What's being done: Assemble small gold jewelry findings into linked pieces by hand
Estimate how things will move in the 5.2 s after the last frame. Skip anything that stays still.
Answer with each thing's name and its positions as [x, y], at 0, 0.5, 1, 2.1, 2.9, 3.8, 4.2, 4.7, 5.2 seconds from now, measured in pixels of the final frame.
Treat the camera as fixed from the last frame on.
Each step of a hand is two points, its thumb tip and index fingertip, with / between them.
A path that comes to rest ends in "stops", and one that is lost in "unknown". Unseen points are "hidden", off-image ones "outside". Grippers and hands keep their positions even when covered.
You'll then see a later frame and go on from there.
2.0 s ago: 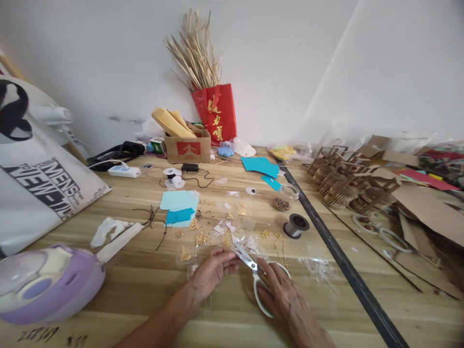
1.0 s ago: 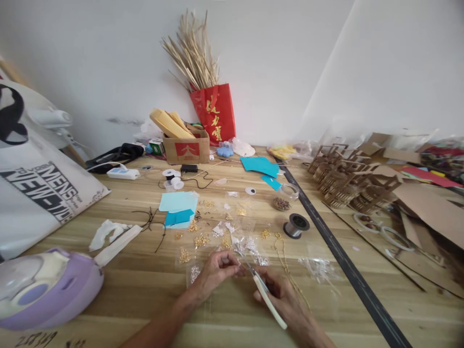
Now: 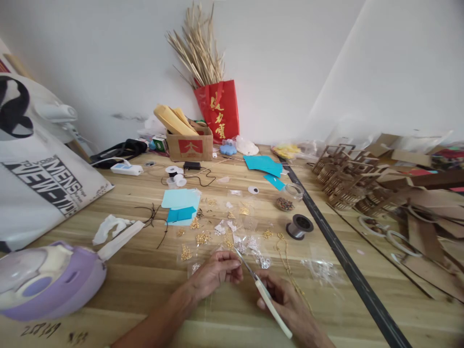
white-handled scissors: [262, 289] [262, 287] [260, 287] [260, 290] [251, 316] stops
small jewelry piece on thin wire: [239, 260] [237, 255] [237, 252] [239, 254] [234, 248] [239, 256] stops
left hand: [241, 264]/[239, 267] [239, 257]/[236, 258] [238, 254]/[236, 258] [240, 256]/[237, 261] [235, 249]/[235, 254] [241, 257]/[242, 264] [241, 266]/[239, 268] [235, 264]/[237, 266] [234, 261]/[234, 262]
right hand: [255, 302]/[250, 282] [256, 297]/[251, 278] [256, 292]/[249, 287] [254, 290]/[252, 298] [255, 316]/[251, 311] [240, 257]/[238, 258] [242, 254]/[242, 257] [245, 256]/[247, 257] [245, 259]/[247, 260]

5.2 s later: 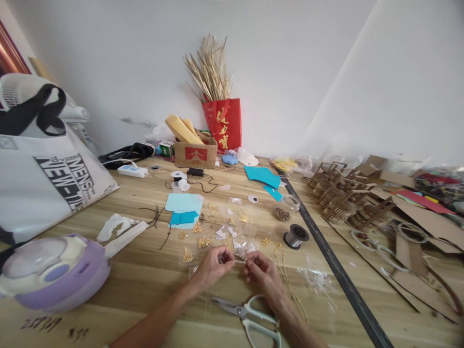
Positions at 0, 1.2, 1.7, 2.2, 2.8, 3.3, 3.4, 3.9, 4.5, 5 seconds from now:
small jewelry piece on thin wire: [241, 260] [239, 263] [240, 261] [240, 266] [242, 268] [241, 274] [241, 274] [243, 270] stops
left hand: [235, 264]/[235, 265] [237, 263]/[234, 265] [240, 262]/[238, 269] [244, 265]/[242, 273] [245, 272]/[244, 271] [243, 280]/[242, 271] [245, 277]/[241, 275] [244, 274]/[242, 276] [243, 276]/[243, 278] [240, 273]/[241, 278]
right hand: [247, 261]/[247, 263] [240, 267]/[242, 272] [243, 268]/[244, 266] [239, 270]/[241, 276] [241, 268]/[244, 274] [242, 271]/[244, 277] [242, 271]/[245, 277] [246, 266]/[245, 276] stops

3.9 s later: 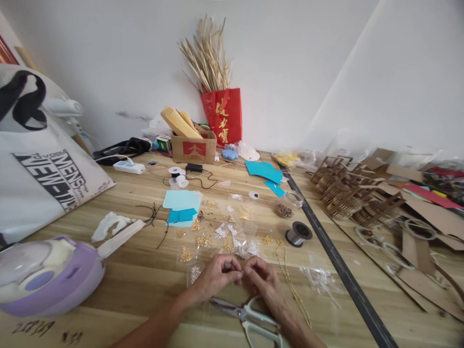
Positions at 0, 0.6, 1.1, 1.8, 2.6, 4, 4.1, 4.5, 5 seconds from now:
small jewelry piece on thin wire: [243, 271] [244, 272] [243, 270] [241, 263] [236, 254] [221, 236] stops
left hand: [244, 275]/[242, 277] [243, 277]/[243, 279] [240, 273]/[241, 278] [241, 266]/[240, 271] [236, 256]/[233, 258] [221, 238]/[219, 240] stops
right hand: [247, 268]/[246, 277] [245, 268]/[247, 277] [244, 269]/[245, 277] [247, 265]/[248, 273] [252, 261]/[253, 268] [237, 293]/[236, 289] [236, 295]/[237, 291] stops

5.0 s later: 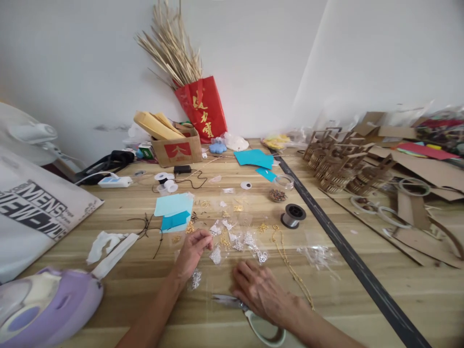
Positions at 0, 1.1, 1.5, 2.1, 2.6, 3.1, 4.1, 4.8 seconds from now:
small jewelry piece on thin wire: [212, 237] [220, 244] [220, 242] [221, 244] [231, 247] stops
left hand: [211, 237]/[210, 240] [219, 244]/[218, 248] [219, 243]/[219, 246] [221, 245]/[221, 248] [227, 259]/[232, 263] stops
right hand: [235, 291]/[237, 284] [235, 291]/[235, 282] [235, 284]/[238, 284] [255, 259]/[245, 254] [254, 253]/[245, 251] [252, 251]/[242, 248] [245, 249]/[244, 255] [245, 252]/[243, 256]

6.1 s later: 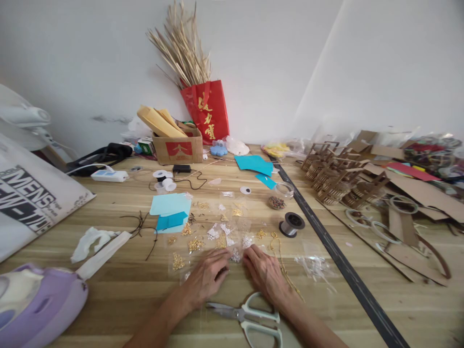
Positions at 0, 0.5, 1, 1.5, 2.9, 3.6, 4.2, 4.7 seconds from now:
small jewelry piece on thin wire: [231, 255] [231, 255] [229, 253] [215, 241] [236, 267] stops
left hand: [226, 269]/[232, 272] [225, 269]/[232, 271] [225, 263]/[230, 267] [214, 243]/[212, 245] [237, 270]/[234, 274] [238, 272]/[237, 278] stops
right hand: [246, 257]/[245, 263] [249, 259]/[244, 262] [247, 260]/[244, 262] [246, 260]/[243, 264] [238, 270]/[239, 272] stops

